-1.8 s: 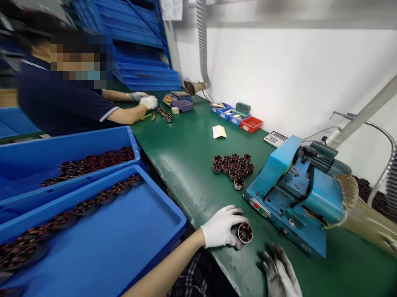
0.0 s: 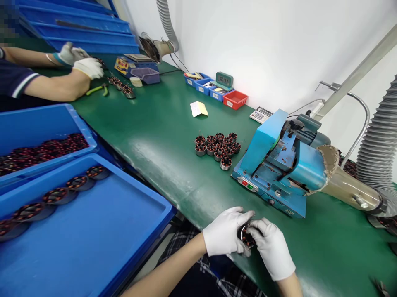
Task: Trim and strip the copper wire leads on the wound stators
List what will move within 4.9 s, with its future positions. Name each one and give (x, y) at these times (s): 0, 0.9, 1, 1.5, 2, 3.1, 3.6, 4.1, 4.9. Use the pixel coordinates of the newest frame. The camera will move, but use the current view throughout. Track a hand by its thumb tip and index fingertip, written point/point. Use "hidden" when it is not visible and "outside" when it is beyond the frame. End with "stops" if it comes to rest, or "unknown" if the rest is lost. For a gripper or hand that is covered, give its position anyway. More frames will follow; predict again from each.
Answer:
left hand: (246, 253)/(255, 214) (252, 257)/(254, 217) (252, 256)/(256, 213) (252, 258)/(255, 217) (255, 252)/(253, 224) (251, 252)/(252, 227) (253, 256)/(252, 227) (281, 294)/(291, 242) (254, 246)/(258, 241)
right hand: (249, 228)/(245, 229) (293, 223)/(288, 223) (273, 224)/(272, 220) (291, 235)/(293, 231) (257, 244)/(254, 249) (274, 236)/(271, 237) (262, 245)/(258, 248) (260, 242)/(253, 243) (256, 244)/(252, 250)

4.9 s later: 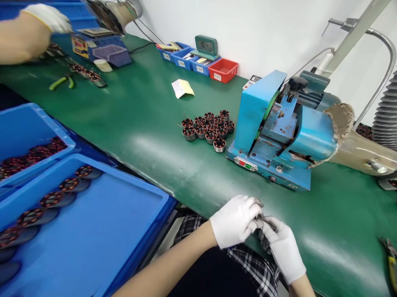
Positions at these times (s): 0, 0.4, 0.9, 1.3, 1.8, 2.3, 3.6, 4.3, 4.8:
copper-wound stator: (256, 219) (256, 219) (257, 220) (258, 221) (252, 214) (256, 238) (257, 223) (245, 213) (257, 219)
yellow-handled cutting pliers: (391, 254) (391, 254) (391, 254) (391, 254) (391, 254) (391, 254) (391, 254) (366, 251) (352, 249)
left hand: (256, 223)/(261, 219) (255, 223)/(258, 222) (255, 222)/(258, 221) (255, 224)/(257, 220) (259, 235)/(259, 205) (264, 257)/(274, 240) (253, 226)/(263, 217) (257, 233)/(258, 211) (254, 223)/(258, 223)
right hand: (259, 221)/(256, 226) (284, 214)/(281, 215) (285, 218)/(285, 217) (267, 224)/(259, 221) (273, 220)/(261, 214) (273, 227)/(274, 237) (260, 215)/(257, 228) unknown

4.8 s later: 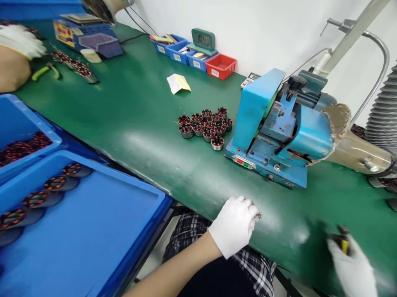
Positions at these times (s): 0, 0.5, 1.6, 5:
copper-wound stator: (255, 216) (255, 220) (247, 207) hidden
yellow-handled cutting pliers: (344, 243) (265, 234) (386, 270) outside
left hand: (252, 220)/(256, 220) (251, 221)/(254, 220) (243, 213)/(250, 212) unknown
right hand: (327, 237)/(335, 229) (256, 238)/(251, 229) (373, 262)/(379, 252) (321, 166)/(326, 163)

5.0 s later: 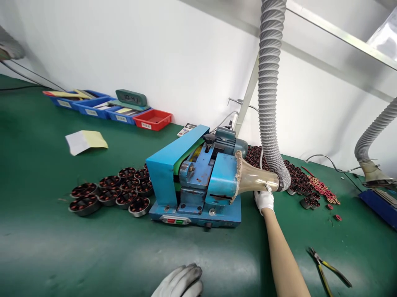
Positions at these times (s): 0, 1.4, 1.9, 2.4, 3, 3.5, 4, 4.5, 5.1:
copper-wound stator: (140, 206) (140, 206) (145, 267) (177, 294) (177, 290) (178, 295) (177, 296) (179, 295) (181, 296)

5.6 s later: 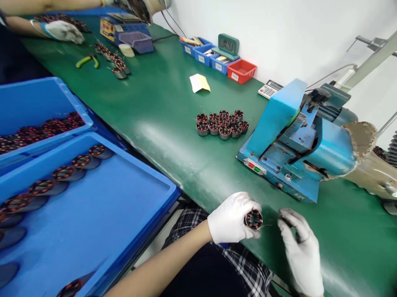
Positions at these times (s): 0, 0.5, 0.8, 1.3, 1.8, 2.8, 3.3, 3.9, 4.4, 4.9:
copper-wound stator: (254, 219) (254, 220) (253, 219) (253, 219) (255, 222) (254, 221) (259, 222) (259, 223) (259, 223) (261, 225)
left hand: (261, 238)/(259, 216) (260, 235)/(259, 216) (260, 239)/(258, 216) (263, 239)/(260, 215) (245, 250)/(248, 225) (258, 236)/(270, 207) (254, 228)/(258, 222) (254, 226)/(258, 225) (256, 229)/(262, 219) (265, 242)/(268, 221)
right hand: (280, 222)/(277, 214) (268, 223)/(262, 222) (280, 224)/(274, 223) (271, 235)/(262, 229) (279, 240)/(275, 231) (260, 231)/(254, 208) (261, 219)/(262, 234) (286, 223)/(283, 222) (265, 226)/(259, 224) (281, 229)/(270, 229)

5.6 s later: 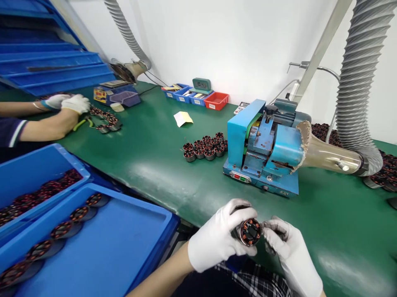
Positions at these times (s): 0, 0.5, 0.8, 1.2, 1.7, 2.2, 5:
copper-wound stator: (249, 232) (242, 237) (245, 227) (241, 224) (247, 225) (252, 226) hidden
yellow-handled cutting pliers: hidden hidden hidden hidden (365, 266) (319, 244) (387, 246)
left hand: (251, 250)/(258, 217) (247, 249)/(257, 238) (245, 233)/(252, 219) (245, 240)/(248, 218) (253, 231)/(255, 219) (252, 230)/(256, 231) unknown
right hand: (260, 227)/(260, 235) (259, 225)/(258, 232) (252, 221)/(256, 234) (271, 225)/(262, 230) unknown

